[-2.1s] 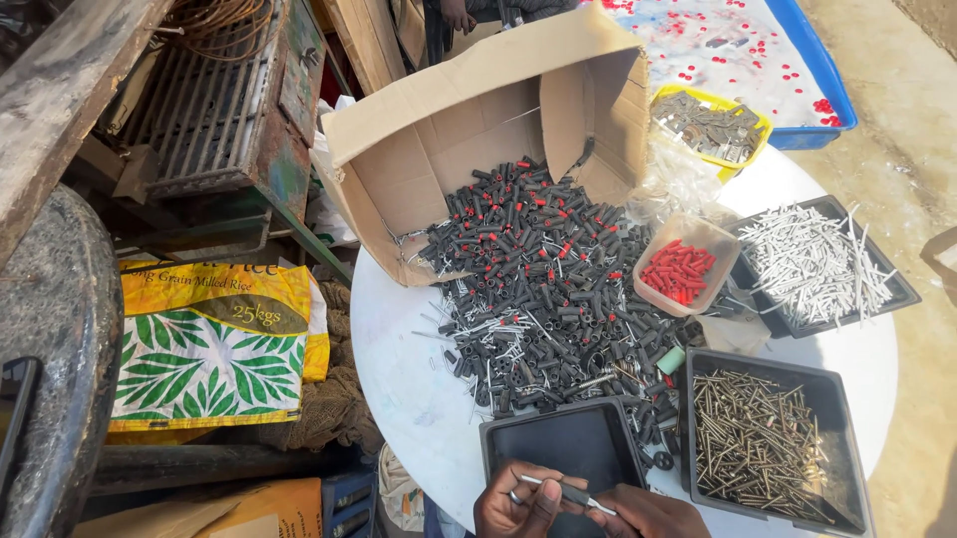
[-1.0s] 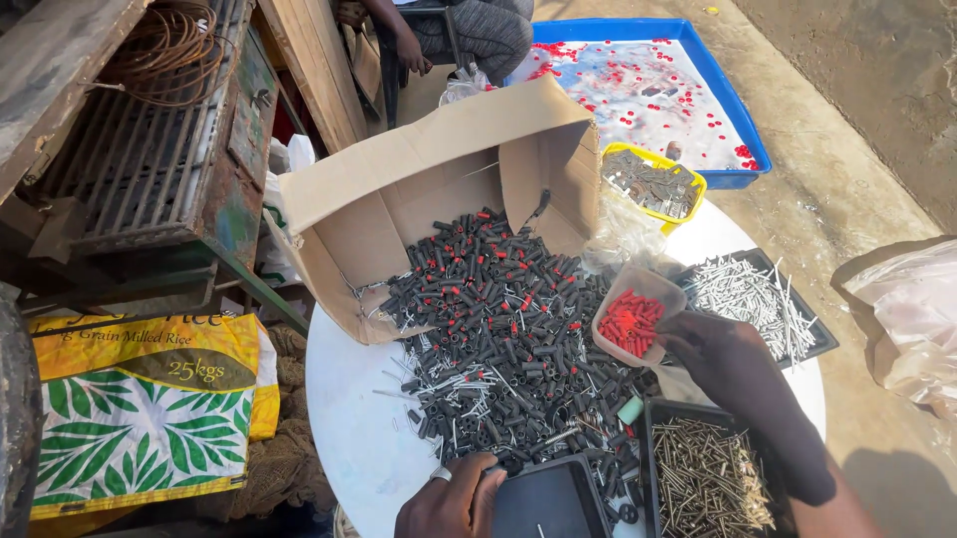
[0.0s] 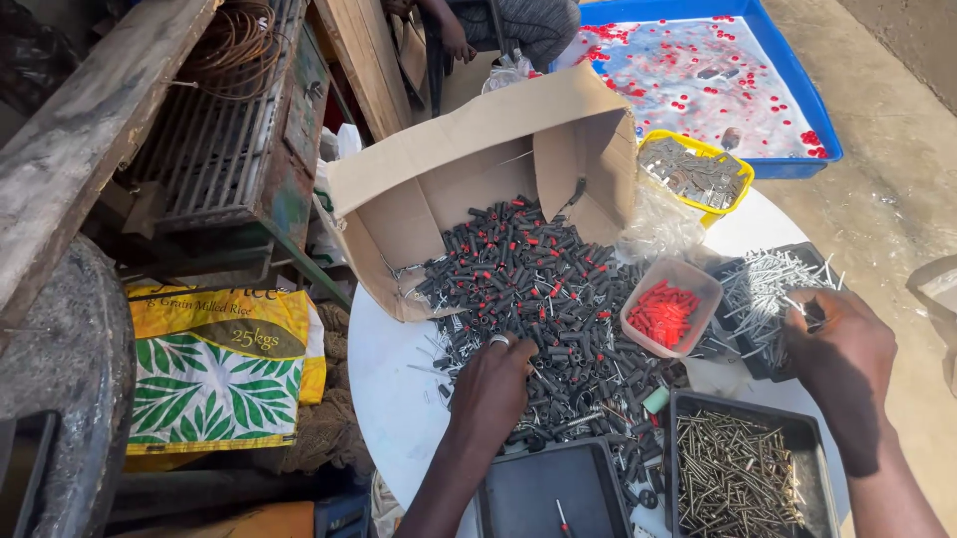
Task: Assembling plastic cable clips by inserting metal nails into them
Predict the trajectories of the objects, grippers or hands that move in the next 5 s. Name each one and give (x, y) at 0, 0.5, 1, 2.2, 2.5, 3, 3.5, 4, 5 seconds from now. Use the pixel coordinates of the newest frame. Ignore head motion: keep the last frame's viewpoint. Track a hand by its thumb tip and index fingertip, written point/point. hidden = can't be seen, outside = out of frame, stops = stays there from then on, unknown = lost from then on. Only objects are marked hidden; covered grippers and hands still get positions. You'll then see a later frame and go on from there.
black clip with red tip and white leads: hidden hidden hidden hidden hidden hidden (494, 352) (509, 372) (546, 412)
bunch of thin white sticks: (800, 305) (807, 308) (600, 368) (552, 356) stops
thin white stick: hidden hidden hidden (592, 331) (604, 346) (627, 392) (642, 398) (602, 403) (571, 419)
left hand: (520, 368)/(532, 354) (514, 394)/(542, 386) (521, 381)/(542, 377) (519, 348)/(527, 323) (510, 343)/(537, 345) (482, 370)/(507, 376) (488, 365)/(498, 351) (521, 375)/(528, 351) (540, 396)/(552, 392)
right hand: (796, 312)/(793, 300) (780, 301)/(779, 296) (611, 358)/(607, 361) (613, 346)/(593, 324) (621, 359)/(609, 375) (642, 413)/(623, 412) (655, 418)/(634, 421) (620, 416)/(597, 407) (583, 438)/(571, 427)

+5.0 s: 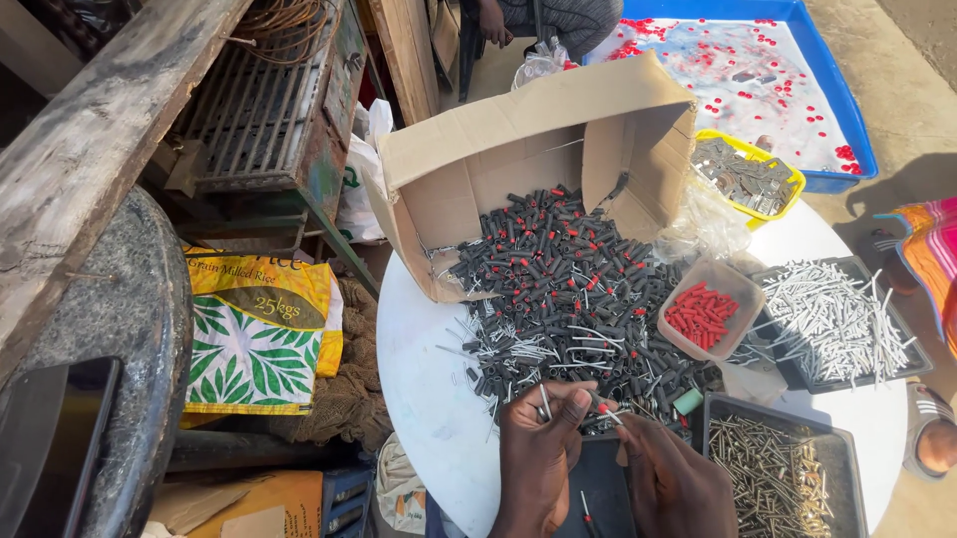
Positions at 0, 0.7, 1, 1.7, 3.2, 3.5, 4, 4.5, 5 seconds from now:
black clip with red tip and white leads: (588, 408) (595, 424) (569, 414) (574, 422) (563, 453) (572, 463) (588, 487) (590, 508) (611, 488)
thin white stick: (615, 417) (625, 432) (597, 423) (613, 450) (594, 467) (601, 478) hidden hidden hidden
left hand: (584, 391)/(593, 389) (589, 410)/(578, 416) (563, 410)/(570, 411) (564, 415)/(564, 418) (562, 441)/(564, 448) (570, 449)/(568, 454) (587, 478)/(583, 476) (593, 477)/(583, 456) (556, 365)/(556, 356)
right hand: (628, 437)/(614, 425) (601, 446)/(629, 391) (574, 454)/(588, 454) (636, 471)/(635, 476) (613, 479)/(619, 471) (645, 491)/(619, 497) outside/(589, 501) (617, 352)/(614, 342) (622, 357)/(628, 360)

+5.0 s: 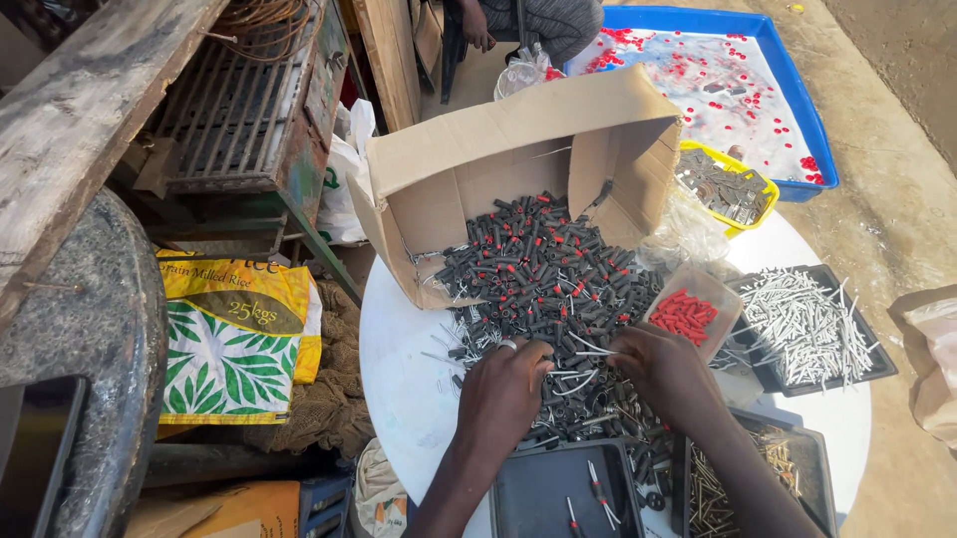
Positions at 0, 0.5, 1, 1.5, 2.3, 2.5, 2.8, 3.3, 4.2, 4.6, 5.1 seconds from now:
black clip with red tip and white leads: hidden hidden (575, 284) (564, 314) (593, 414) (592, 438) (533, 450) (506, 432) (522, 432) (536, 433) (542, 442)
thin white stick: (594, 353) (666, 347) (681, 358) (655, 360) (620, 435) (602, 420) (586, 420) (564, 398) hidden hidden hidden
thin white stick: hidden hidden hidden hidden hidden hidden hidden hidden (559, 432) (567, 446) (571, 455)
left hand: (547, 367)/(547, 358) (564, 307)/(565, 305) (545, 306)/(566, 305) (573, 303)/(578, 306) (593, 404)/(602, 400) (587, 430)/(587, 422) (522, 442)/(531, 434) (491, 422)/(506, 420) (506, 420)/(520, 418) (523, 421)/(533, 419) (528, 430)/(536, 428)
right hand: (611, 358)/(617, 361) (666, 363)/(659, 373) (688, 383)/(680, 374) (675, 391)/(665, 397) (636, 455)/(622, 449) (618, 463)/(608, 461) (602, 437)/(585, 435) (578, 401)/(585, 397) (584, 449)/(579, 440) (591, 463)/(584, 461) (594, 467)/(583, 464)

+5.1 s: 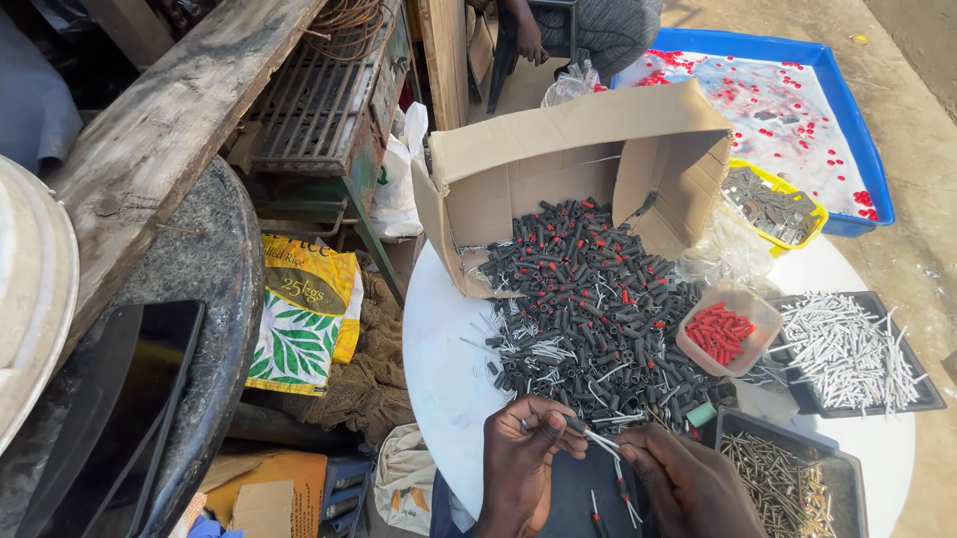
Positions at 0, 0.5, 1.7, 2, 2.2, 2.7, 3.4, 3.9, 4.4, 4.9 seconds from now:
black clip with red tip and white leads: (576, 426) (576, 429) (596, 439) (593, 435) (601, 434) (603, 442) (611, 462) (613, 473) (610, 464) (608, 457)
thin white stick: (604, 439) (601, 440) (614, 445) (617, 446) (632, 453) (644, 463) (657, 474) (660, 482) (650, 475) (669, 484)
left hand: (563, 413)/(570, 414) (564, 413)/(569, 415) (583, 421)/(589, 429) (581, 425)/(585, 424) (589, 430)/(590, 422) (589, 436)/(593, 430) (600, 456)/(603, 450) (596, 458)/(603, 460) (595, 455)/(600, 453) (595, 448)/(604, 442)
right hand: (626, 452)/(614, 450) (634, 460)/(618, 460) (643, 481)/(621, 450) (637, 469)/(630, 454) (661, 490)/(653, 461) (701, 496)/(673, 474) (703, 513)/(692, 488) (702, 488)/(691, 494) (683, 485)/(677, 498) (700, 503)/(696, 510)

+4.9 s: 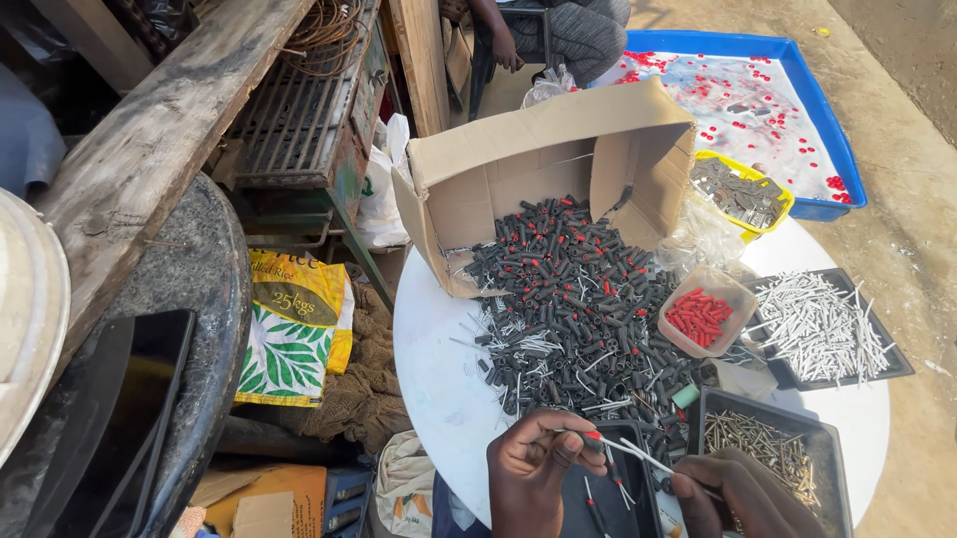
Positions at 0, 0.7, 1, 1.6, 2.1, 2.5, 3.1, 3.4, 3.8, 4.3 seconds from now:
black clip with red tip and white leads: (589, 438) (581, 458) (580, 467) (570, 493) stops
black clip with red tip and white leads: hidden hidden hidden hidden (601, 324) (614, 378) (616, 395) (630, 407) (635, 437) (545, 437)
thin white stick: (646, 457) (598, 477) (669, 418) (738, 411) (708, 403) (662, 398) (640, 419) (648, 428) hidden hidden
left hand: (577, 431)/(587, 426) (571, 445)/(590, 457) (589, 455)/(581, 466) (526, 373)/(525, 364) (585, 351)/(601, 344) (604, 361)/(597, 369) (603, 381)/(602, 384) (634, 408)/(614, 394) (633, 433)/(620, 413) (529, 420)/(534, 424)
right hand: (675, 472)/(673, 480) (606, 475)/(596, 466) (697, 437)/(682, 446) (745, 433)/(742, 433) (716, 424)/(705, 417) (684, 413)/(668, 410) (664, 435)/(651, 426) (669, 439)/(652, 430) (660, 452)/(663, 451) (618, 374)/(615, 365)

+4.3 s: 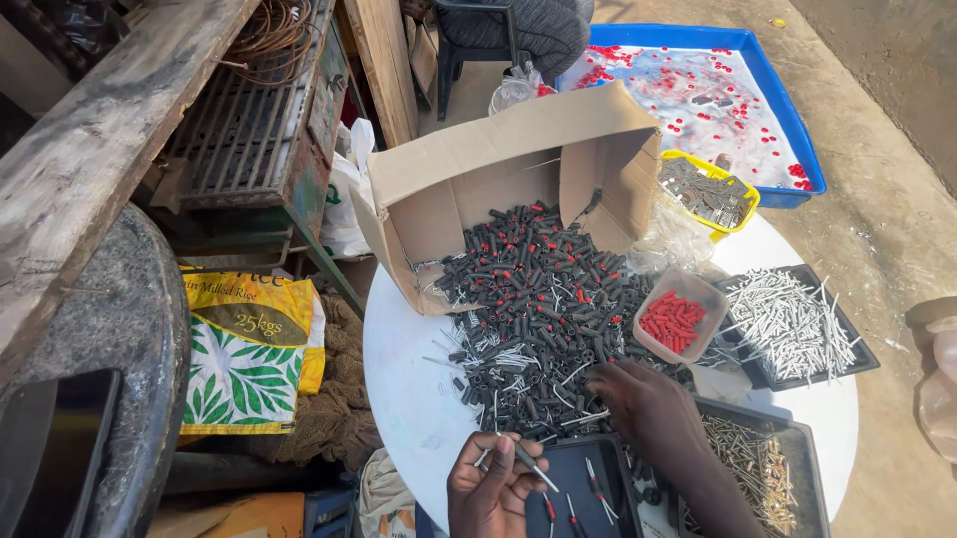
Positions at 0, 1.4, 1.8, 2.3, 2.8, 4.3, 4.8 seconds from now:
black clip with red tip and white leads: (523, 456) (584, 483) (579, 482) (580, 482) (571, 463) (577, 483) (574, 481)
left hand: (505, 440)/(512, 442) (569, 491)/(584, 470) (580, 490)/(577, 462) (574, 487)/(577, 465) (554, 471)/(569, 454) (545, 500)/(584, 462) (547, 486)/(573, 469)
right hand: (593, 387)/(590, 376) (631, 508)/(633, 482) (631, 504)/(631, 485) (652, 504)/(630, 490) (614, 479)/(614, 486) (633, 505)/(641, 497) (626, 486)/(625, 489)

